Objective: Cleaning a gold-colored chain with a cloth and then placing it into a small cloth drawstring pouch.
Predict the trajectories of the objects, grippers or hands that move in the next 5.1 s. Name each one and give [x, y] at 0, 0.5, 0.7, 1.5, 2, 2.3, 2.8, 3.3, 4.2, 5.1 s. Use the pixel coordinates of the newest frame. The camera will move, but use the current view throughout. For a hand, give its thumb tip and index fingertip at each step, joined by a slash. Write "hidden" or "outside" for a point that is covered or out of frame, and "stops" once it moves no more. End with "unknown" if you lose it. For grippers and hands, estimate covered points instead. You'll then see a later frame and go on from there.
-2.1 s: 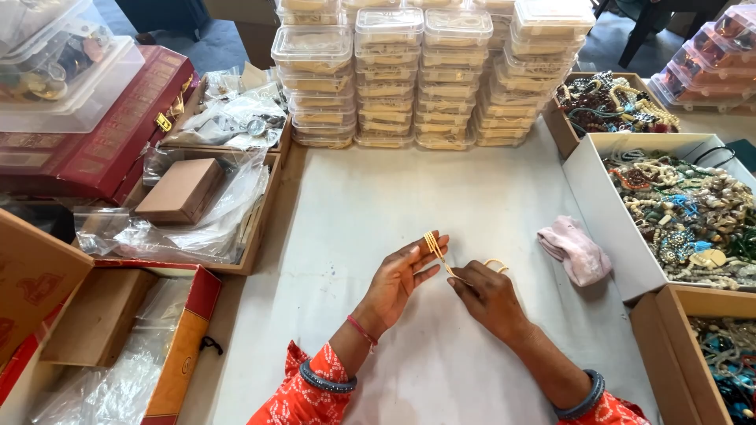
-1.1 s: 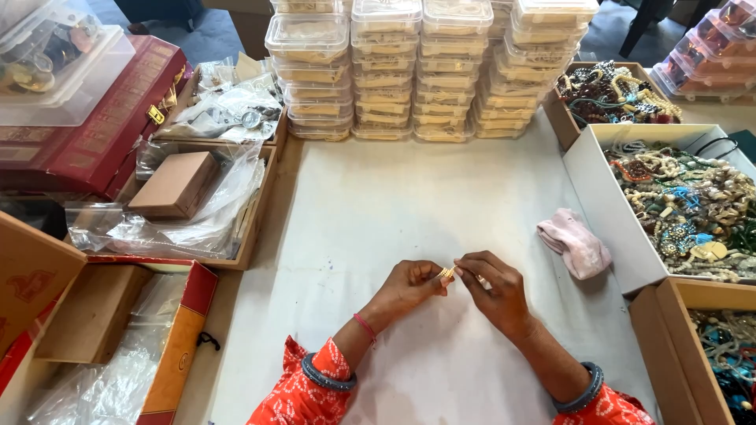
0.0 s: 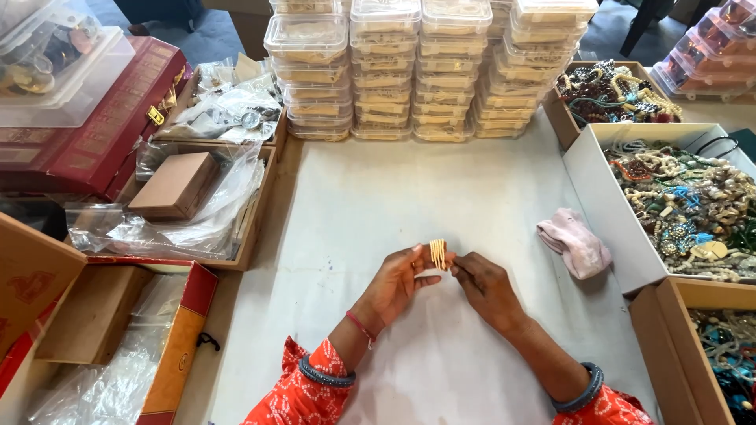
gold chain: [438, 254] [433, 247] [434, 249] [440, 265] [436, 268] [443, 275] [444, 268] [431, 258] [443, 269] [437, 258]
left hand: [420, 246]/[447, 249] [419, 247]/[439, 241] [420, 247]/[442, 243] [443, 275]/[446, 273] [431, 262]/[439, 264] [435, 264]/[449, 275] [445, 283]/[447, 277] [432, 266]/[438, 254] [444, 280]/[447, 278] [439, 275]/[443, 252]
right hand: [455, 269]/[452, 260] [448, 281]/[440, 268] [450, 276]/[444, 266] [456, 266]/[457, 255] [464, 261]/[462, 251] [464, 262]/[459, 253] [472, 257]/[471, 248] [452, 273]/[448, 259] [479, 253]/[476, 243] [448, 276]/[448, 264]

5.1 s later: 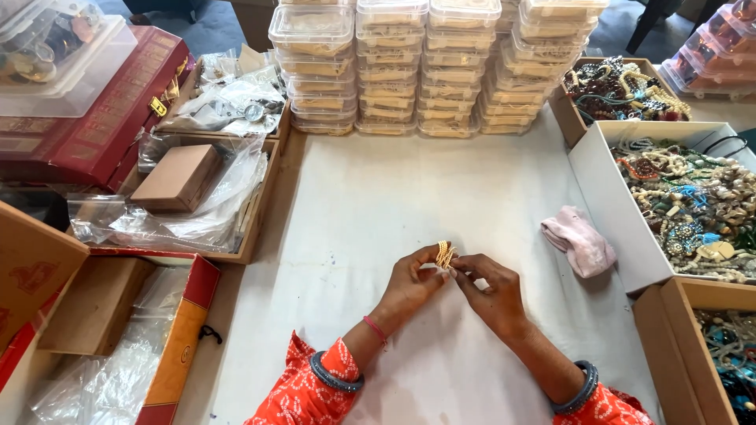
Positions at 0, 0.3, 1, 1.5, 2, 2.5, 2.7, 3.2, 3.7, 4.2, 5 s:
left hand: [446, 271]/[450, 248] [453, 273]/[454, 259] [456, 276]/[455, 270] [449, 274]/[449, 265] [454, 271]/[449, 264] [438, 262]/[435, 247] [435, 259]/[431, 240] [437, 275]/[436, 232] [435, 271]/[431, 248] [436, 271]/[433, 238] [434, 265]/[431, 234]

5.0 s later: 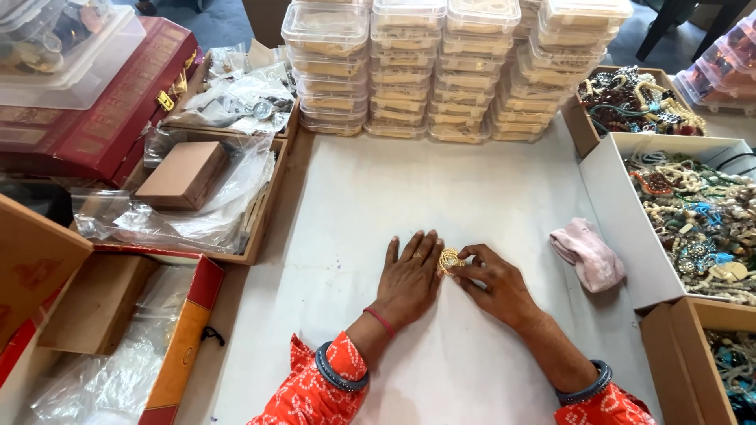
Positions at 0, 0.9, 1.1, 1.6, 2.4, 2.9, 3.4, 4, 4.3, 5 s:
small clear plastic zip bag: hidden hidden hidden hidden [128, 366] [127, 371] [72, 361] [109, 342] [239, 313] [424, 270]
left hand: [440, 271]/[438, 239] [298, 269]/[295, 249] [167, 286]/[160, 266] [166, 302]/[161, 287] [121, 343]/[107, 329] [111, 375]/[99, 372] [41, 361]/[37, 362] [82, 348]/[96, 351] [228, 328]/[240, 329] [421, 285]/[399, 233]
right hand: [457, 279]/[450, 269] [470, 253]/[474, 249] [474, 254]/[478, 251] [475, 249]/[480, 245] [481, 244]/[483, 242] [479, 245]/[480, 242] [478, 246]/[480, 243] [478, 251]/[479, 245] [462, 270]/[463, 260] [438, 278]/[435, 280]

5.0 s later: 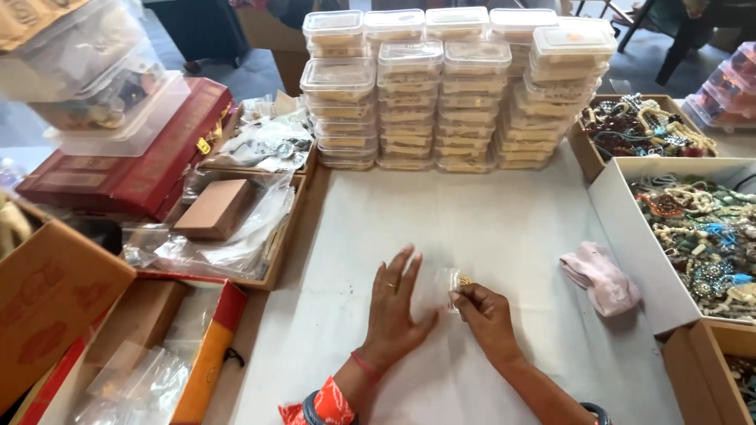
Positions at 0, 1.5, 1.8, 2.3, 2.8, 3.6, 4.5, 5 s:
small clear plastic zip bag: [439, 287] [433, 298] [433, 301] [429, 302] [425, 294] [431, 296] [428, 294] [419, 291]
left hand: [436, 302]/[412, 252] [441, 322]/[435, 270] [447, 324]/[435, 272] [440, 319]/[430, 272] [434, 310]/[420, 259] [437, 318]/[423, 266] [434, 309]/[424, 307] [413, 301]/[409, 304]
right hand: [455, 295]/[452, 298] [443, 299]/[440, 305] [445, 300]/[446, 310] [440, 304]/[442, 293] [432, 312]/[432, 304] [446, 300]/[441, 289] [444, 303]/[453, 297] [441, 315]/[425, 295]

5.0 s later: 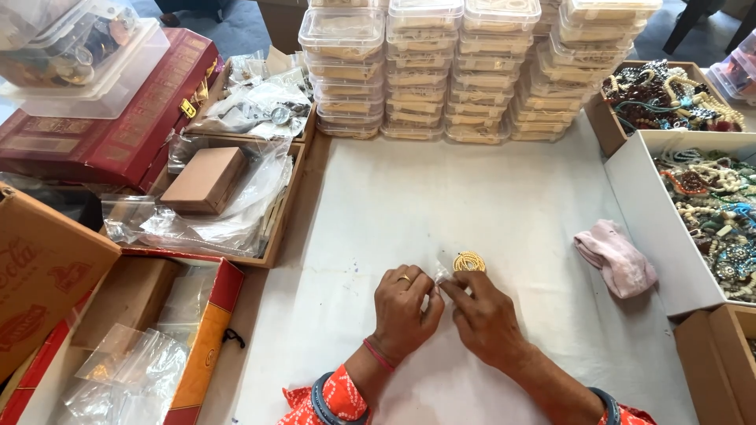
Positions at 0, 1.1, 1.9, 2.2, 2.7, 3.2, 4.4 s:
small clear plastic zip bag: [439, 277] [447, 298] [438, 294] [443, 287] [440, 292] [440, 289] [431, 280]
left hand: [434, 288]/[429, 292] [459, 321]/[452, 265] [445, 311]/[433, 273] [455, 315]/[441, 261] [448, 307]/[442, 270] [455, 307]/[443, 266] [450, 299]/[434, 254]
right hand: [460, 303]/[445, 282] [464, 301]/[447, 286] [455, 314]/[448, 299] [450, 300]/[443, 293] [435, 325]/[443, 308] [434, 320]/[458, 309] [474, 257]/[482, 249]

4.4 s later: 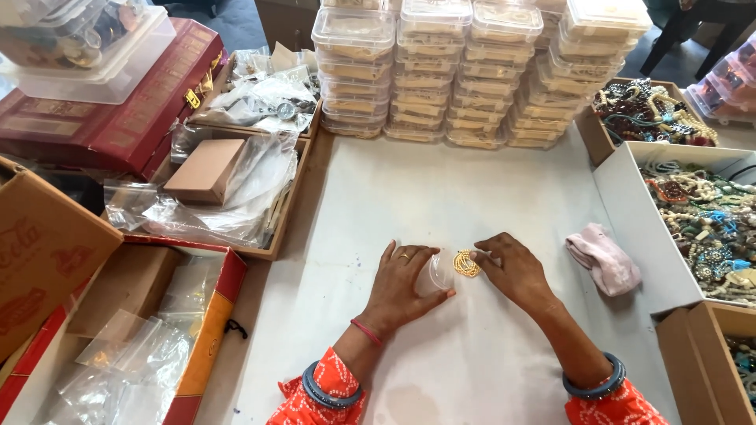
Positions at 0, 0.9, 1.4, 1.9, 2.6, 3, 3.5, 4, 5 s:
gold chain: [467, 263] [464, 264] [466, 265] [465, 268] [489, 253] [451, 267] [444, 274] [432, 276] [432, 280]
right hand: [473, 255]/[480, 249] [468, 259]/[470, 253] [470, 258]/[469, 253] [473, 263]/[470, 255] [496, 255]/[496, 249] [460, 264]/[457, 259] [451, 272]/[454, 263] [452, 262]/[447, 251] [451, 285]/[448, 268]

